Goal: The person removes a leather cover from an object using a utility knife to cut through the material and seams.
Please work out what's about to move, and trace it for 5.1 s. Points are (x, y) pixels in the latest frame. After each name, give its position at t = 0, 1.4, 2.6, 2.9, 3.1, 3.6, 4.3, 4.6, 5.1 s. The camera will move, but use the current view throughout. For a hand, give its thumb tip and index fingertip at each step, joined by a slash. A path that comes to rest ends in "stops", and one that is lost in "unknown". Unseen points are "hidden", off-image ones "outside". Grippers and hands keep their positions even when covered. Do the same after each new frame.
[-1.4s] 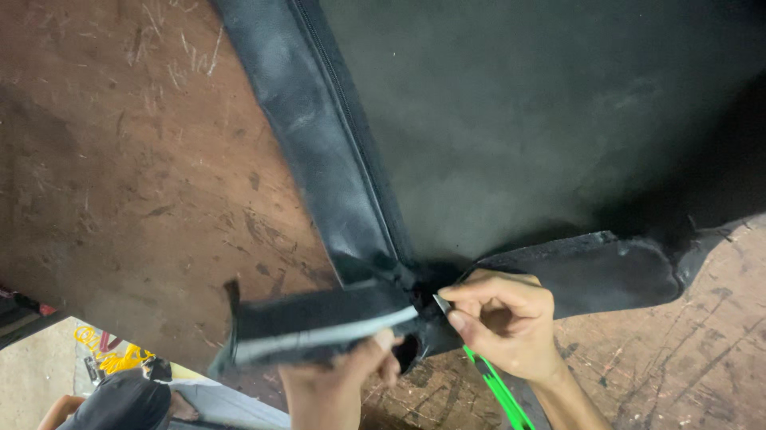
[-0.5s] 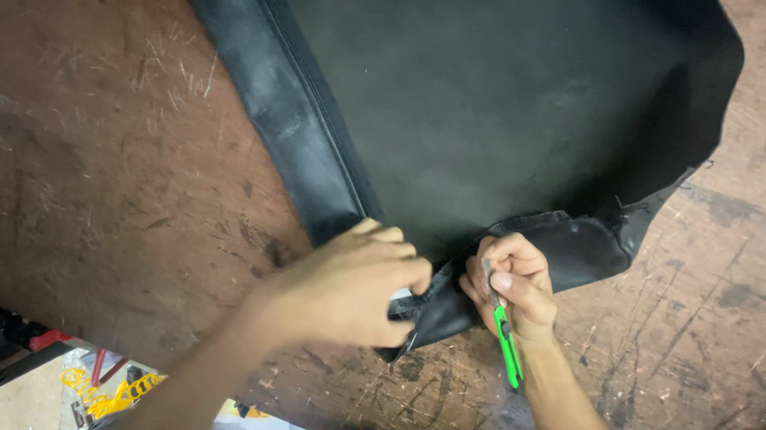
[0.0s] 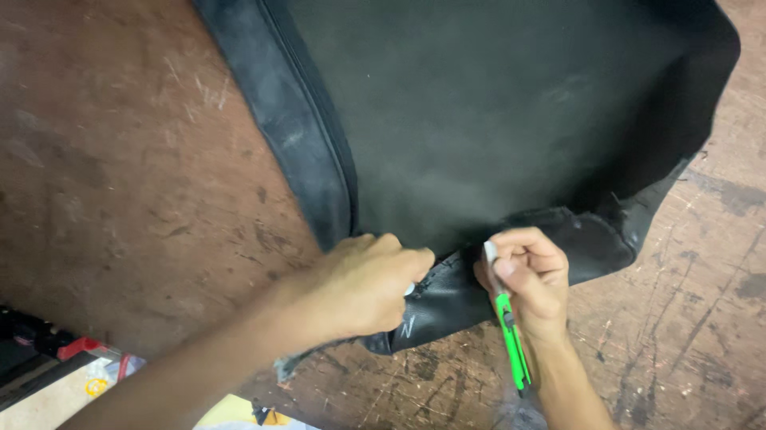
black leather cover: (473, 125) (509, 133) (501, 148) (503, 147) (507, 149) (506, 146) (490, 139) (488, 140) (482, 133)
green utility knife: (509, 322) (485, 358) (476, 353) (485, 357) (486, 353) (489, 353) (459, 346) stops
left hand: (398, 291)/(409, 283) (426, 302)/(431, 283) (412, 291)/(420, 283) (410, 288)/(417, 282) (409, 288)/(417, 282) (404, 292)/(410, 284) (406, 305)/(410, 288) (403, 297)/(409, 285) (395, 299)/(400, 283)
right hand: (502, 265)/(499, 248) (452, 301)/(442, 285) (445, 305)/(439, 282) (453, 308)/(446, 288) (453, 308)/(448, 285) (452, 311)/(447, 290) (446, 302)/(442, 281) (440, 303)/(429, 284) (424, 298)/(414, 281)

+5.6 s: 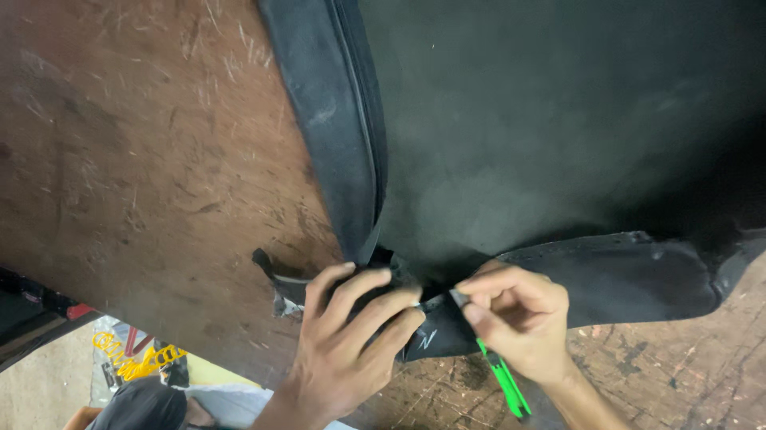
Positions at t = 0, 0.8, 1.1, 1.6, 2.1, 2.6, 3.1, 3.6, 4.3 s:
black leather cover: (527, 131) (517, 131) (513, 132) (509, 134) (510, 133) (511, 137) (516, 137) (509, 142) (512, 147)
green utility knife: (493, 358) (479, 377) (475, 377) (471, 368) (478, 371) (480, 369) (448, 373) (440, 369) (470, 388)
left hand: (403, 324)/(411, 310) (406, 337)/(409, 312) (408, 333)/(408, 312) (415, 329)/(412, 313) (398, 324)/(397, 312) (396, 326)/(403, 300) (398, 321)/(402, 305) (402, 320)/(400, 306) (399, 333)/(398, 318)
right hand: (470, 308)/(465, 288) (445, 316)/(436, 300) (442, 315)/(433, 301) (439, 312)/(432, 294) (441, 318)/(434, 300) (468, 321)/(468, 302) (430, 324)/(427, 308) (424, 321)/(420, 298) (425, 329)/(417, 309)

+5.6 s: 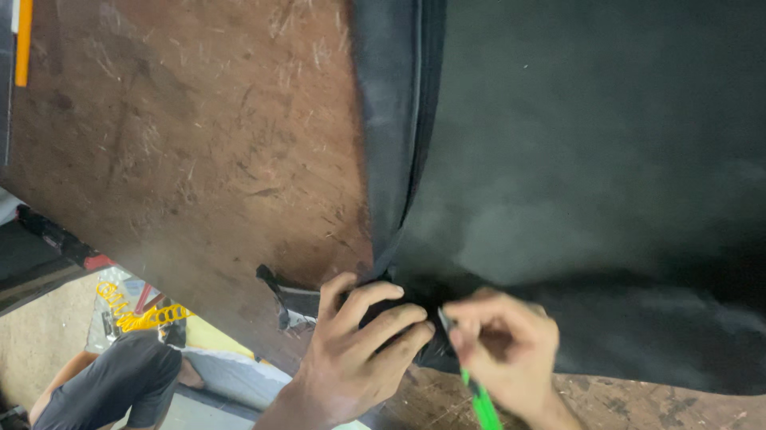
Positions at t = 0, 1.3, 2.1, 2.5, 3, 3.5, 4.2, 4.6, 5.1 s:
black leather cover: (569, 161) (561, 158) (563, 163) (557, 161) (541, 161) (557, 166) (616, 167) (592, 152) (556, 140)
green utility knife: (474, 386) (512, 408) (498, 404) (494, 404) (522, 377) (516, 371) (487, 416) (460, 415) (463, 395)
left hand: (420, 339)/(426, 322) (429, 353)/(425, 345) (426, 355)/(425, 341) (422, 351)/(420, 342) (414, 302)/(420, 303) (417, 351)/(421, 343) (404, 338)/(410, 350) (412, 331)/(420, 341) (418, 321)/(426, 329)
right hand: (455, 329)/(449, 309) (446, 342)/(439, 331) (445, 339)/(436, 318) (441, 339)/(436, 320) (510, 323)/(501, 301) (512, 316)/(499, 291) (487, 335)/(479, 306) (443, 335)/(436, 310) (449, 321)/(439, 301)

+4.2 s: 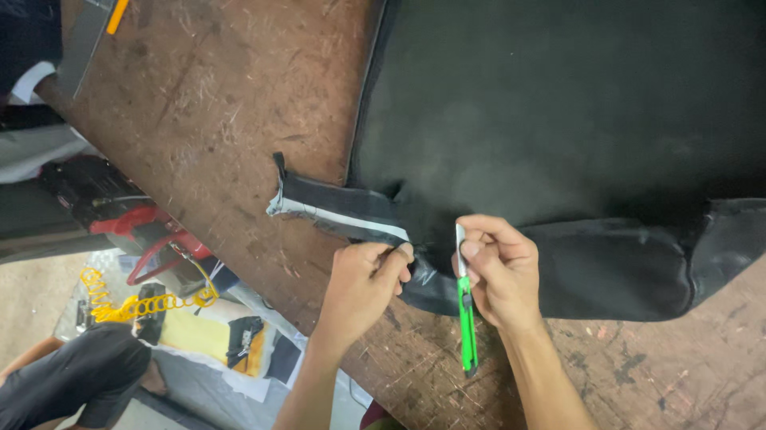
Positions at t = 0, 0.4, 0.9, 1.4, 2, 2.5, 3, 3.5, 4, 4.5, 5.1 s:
black leather cover: (557, 125) (543, 119) (522, 117) (512, 111) (505, 106) (508, 105) (501, 113) (505, 121) (506, 129) (506, 131) (492, 122)
green utility knife: (466, 302) (444, 311) (447, 298) (438, 294) (438, 289) (448, 291) (458, 271) (450, 276) (454, 282) (465, 276) (454, 275)
left hand: (408, 248)/(410, 263) (413, 247)/(417, 260) (415, 247)/(421, 255) (415, 246)/(421, 251) (416, 244)/(420, 251) (417, 243)/(421, 249) (420, 233)/(420, 237) (424, 250)/(427, 252) (430, 262)/(430, 258) (422, 266)/(425, 262) (406, 263)/(409, 262)
right hand: (469, 246)/(465, 224) (434, 257)/(431, 236) (438, 250)/(433, 231) (435, 251)/(435, 230) (433, 250)/(433, 230) (438, 253)/(438, 234) (458, 237)/(456, 222) (453, 242)/(447, 227) (449, 251)/(445, 238) (466, 244)/(464, 231) (457, 247)/(455, 229)

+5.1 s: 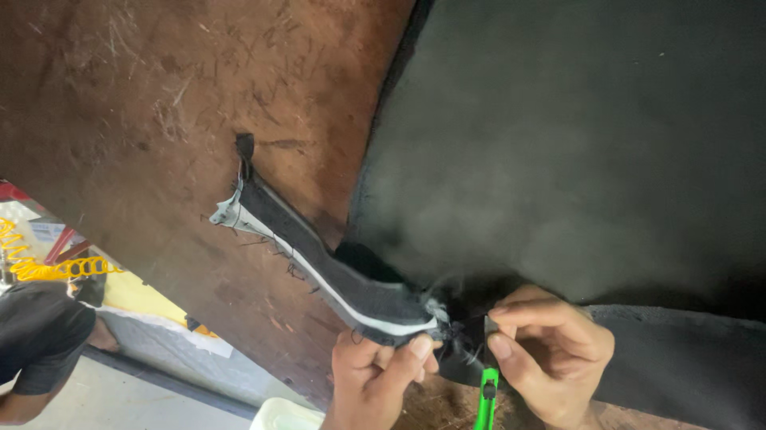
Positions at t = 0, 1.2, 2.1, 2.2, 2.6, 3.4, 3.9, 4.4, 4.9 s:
black leather cover: (580, 167) outside hidden hidden hidden outside outside outside outside
green utility knife: (488, 385) hidden hidden hidden hidden hidden hidden outside outside
left hand: (420, 341)/(424, 339) outside/(497, 405) outside outside outside/(277, 410) (320, 346)/(356, 327) (331, 348)/(366, 325) (342, 354)/(371, 333) (345, 342)/(373, 321)
right hand: (496, 337)/(500, 315) outside outside outside outside outside outside outside outside

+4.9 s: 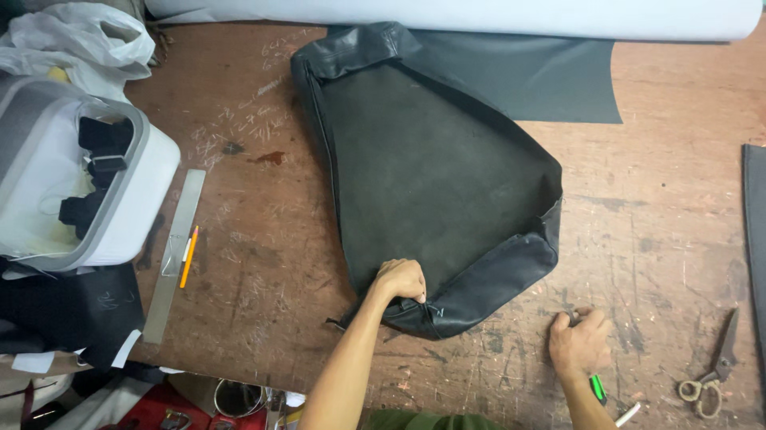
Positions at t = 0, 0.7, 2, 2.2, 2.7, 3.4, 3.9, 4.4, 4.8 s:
green utility knife: (595, 383) (594, 386) (603, 391) (598, 390) (608, 394) (602, 389) stops

